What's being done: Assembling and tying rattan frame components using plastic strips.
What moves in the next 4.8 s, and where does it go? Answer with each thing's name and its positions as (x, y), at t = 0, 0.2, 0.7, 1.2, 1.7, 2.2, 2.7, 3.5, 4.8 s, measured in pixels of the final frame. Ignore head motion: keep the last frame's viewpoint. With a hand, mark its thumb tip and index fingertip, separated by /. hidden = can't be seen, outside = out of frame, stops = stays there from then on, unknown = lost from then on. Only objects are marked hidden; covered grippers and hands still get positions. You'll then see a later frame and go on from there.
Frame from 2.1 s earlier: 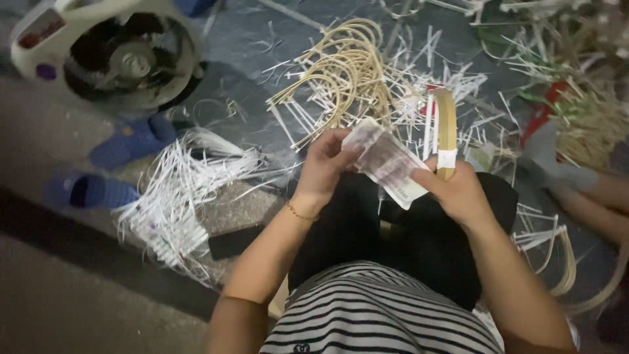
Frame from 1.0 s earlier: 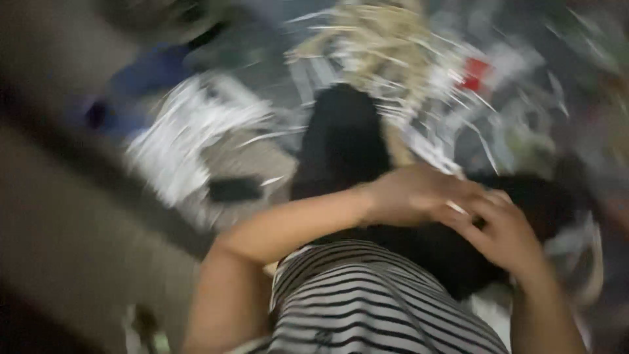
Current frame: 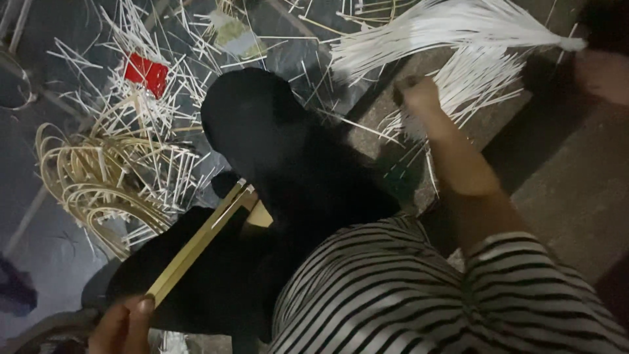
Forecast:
U-shaped rattan frame with white crossbars: (200, 243) (174, 241) (167, 235) (186, 271) (191, 275) (177, 298) (180, 308) (185, 292) (172, 294)
white plastic strip: (360, 126) (356, 123) (354, 51) (154, 162) (265, 321) (262, 328) (106, 274) (147, 261) (197, 284)
left hand: (141, 301)/(146, 307) (117, 315)/(115, 305) (111, 294)/(128, 301) (154, 292)/(171, 287) (161, 305)/(180, 307) (165, 329)/(156, 314) (178, 316)/(158, 311) (172, 322)/(164, 310) (172, 313)/(155, 304)
right hand: (399, 92)/(406, 93) (390, 128)/(392, 122) (348, 113)/(348, 114) (192, 255)/(189, 248) (195, 317)/(192, 324) (189, 320)/(180, 328) (142, 344)/(140, 336) (185, 277)/(195, 267) (162, 261)/(163, 254)

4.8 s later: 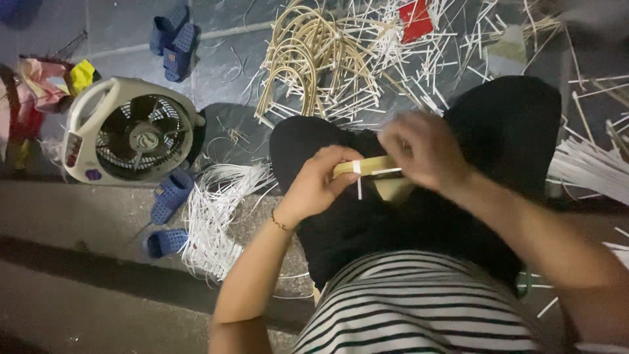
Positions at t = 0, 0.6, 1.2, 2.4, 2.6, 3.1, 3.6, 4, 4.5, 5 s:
U-shaped rattan frame with white crossbars: (374, 166) (392, 162) (391, 170) (454, 145) (457, 146) (466, 148) (421, 147) (343, 113) (345, 116) (364, 119)
white plastic strip: (359, 179) (364, 171) (361, 158) (369, 150) (371, 153) (375, 155) (372, 154) (380, 145) (382, 146) (376, 156)
left hand: (357, 177)/(359, 160) (359, 179)/(363, 161) (360, 185)/(365, 159) (359, 151)/(375, 151) (362, 154)/(376, 150) (363, 155)/(381, 155) (364, 151)/(379, 155) (363, 152)/(376, 158) (365, 153)/(381, 160) (362, 157)/(374, 156)
right hand: (381, 141)/(384, 139) (367, 202)/(369, 197) (355, 141)/(363, 147) (378, 147)/(379, 146) (380, 144)/(382, 140) (381, 146)/(386, 144) (405, 147)/(402, 147) (385, 146)/(386, 147) (386, 147)/(388, 151) (383, 151)/(382, 158)

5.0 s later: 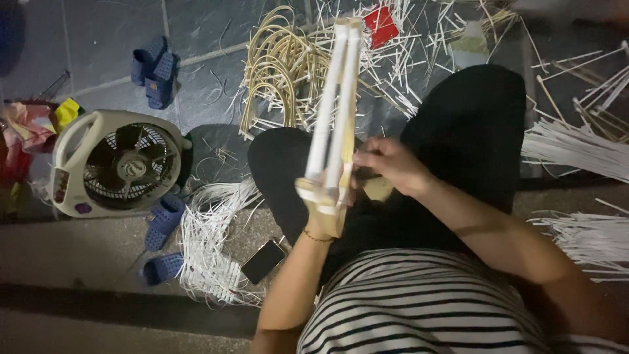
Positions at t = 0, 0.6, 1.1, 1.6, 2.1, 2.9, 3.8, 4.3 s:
U-shaped rattan frame with white crossbars: (334, 128) (323, 155) (316, 136) (355, 124) (300, 126) (292, 84) (297, 88) (297, 92)
white plastic strip: (351, 162) (357, 173) (355, 166) (354, 167) (353, 169) (372, 148) (405, 162) (400, 159)
green-handled scissors: hidden hidden hidden hidden hidden (484, 231) (461, 215) (448, 208)
left hand: (337, 165)/(349, 162) (343, 168)/(365, 177) (339, 163)/(354, 165) (342, 170)/(351, 165) (341, 158)/(360, 161) (358, 127)/(381, 142) (400, 140)/(406, 143) (392, 137)/(396, 137)
right hand: (356, 156)/(357, 163) (355, 163)/(344, 162) (368, 165)/(367, 159) (360, 189)/(362, 181) (367, 190)/(362, 189) (491, 253)/(504, 229) (451, 238)/(473, 194) (439, 235)/(460, 193)

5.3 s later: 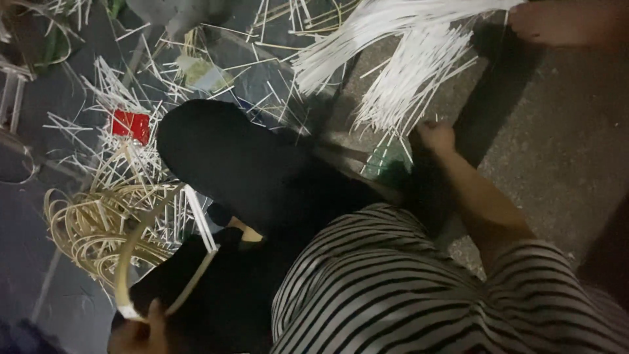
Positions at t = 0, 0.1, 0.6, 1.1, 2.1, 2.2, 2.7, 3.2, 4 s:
U-shaped rattan frame with white crossbars: (167, 254) (163, 255) (167, 254) (166, 263) (182, 286) (184, 294) (203, 276) (195, 280) (194, 281)
white plastic strip: hidden hidden hidden (355, 134) (102, 193) (135, 231) (199, 223) (193, 191) (215, 314)
left hand: (156, 305)/(150, 316) (154, 308)/(145, 316) (148, 309)/(139, 299) (132, 322)/(133, 308) (164, 325)/(182, 314) (165, 330)/(181, 321) (177, 324)/(192, 321) (172, 315)/(187, 310) (183, 317)/(185, 304)
right hand: (418, 126)/(424, 129) (419, 123)/(429, 122) (390, 143)/(398, 141) (354, 136)/(353, 138) (132, 234)/(140, 243) (144, 230)/(154, 241) (206, 255)/(212, 253) (174, 231)/(168, 239) (212, 314)/(205, 316)

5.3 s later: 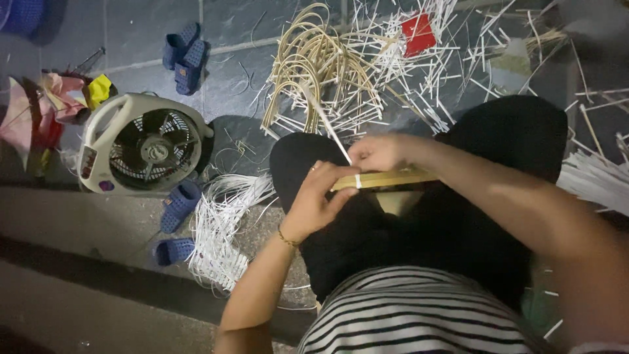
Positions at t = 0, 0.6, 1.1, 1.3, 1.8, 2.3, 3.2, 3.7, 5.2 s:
U-shaped rattan frame with white crossbars: (383, 179) (371, 178) (385, 170) (386, 171) (382, 176) (376, 175) (383, 180) (395, 171) (381, 117)
white plastic strip: (332, 133) (359, 198) (367, 213) (390, 223) (353, 105) (358, 188) (355, 127) (373, 218) (355, 156)
left hand: (355, 192)/(355, 174) (352, 186)/(348, 186) (350, 179)/(354, 177) (353, 181)/(357, 173) (357, 193)/(356, 173) (354, 187)/(359, 173) (362, 195)/(363, 171) (359, 190)/(365, 179) (346, 155)/(363, 153)
right hand: (352, 166)/(361, 167) (371, 187)/(375, 182) (366, 203)/(355, 198) (360, 218)/(365, 205) (350, 145)/(364, 150) (376, 188)/(374, 185) (354, 150)/(365, 158) (374, 210)/(364, 205) (396, 174)/(384, 156)

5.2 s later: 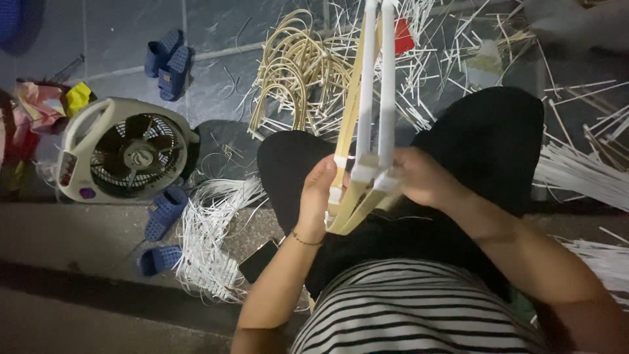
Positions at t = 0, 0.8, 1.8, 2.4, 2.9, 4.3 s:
U-shaped rattan frame with white crossbars: (364, 123) (368, 121) (308, 124) (339, 124) (347, 127) (373, 113)
white plastic strip: (340, 161) hidden (372, 148) (368, 159) (377, 167) hidden
left hand: (331, 161)/(348, 159) (347, 170)/(359, 163) (353, 158)/(369, 166) (353, 161)/(370, 169) (355, 167)/(377, 180) (347, 158)/(361, 154)
right hand: (381, 178)/(369, 161) (362, 155)/(361, 142) (374, 153)/(378, 153) (374, 158)/(379, 162) (368, 165)/(361, 168) (364, 185)/(355, 177)

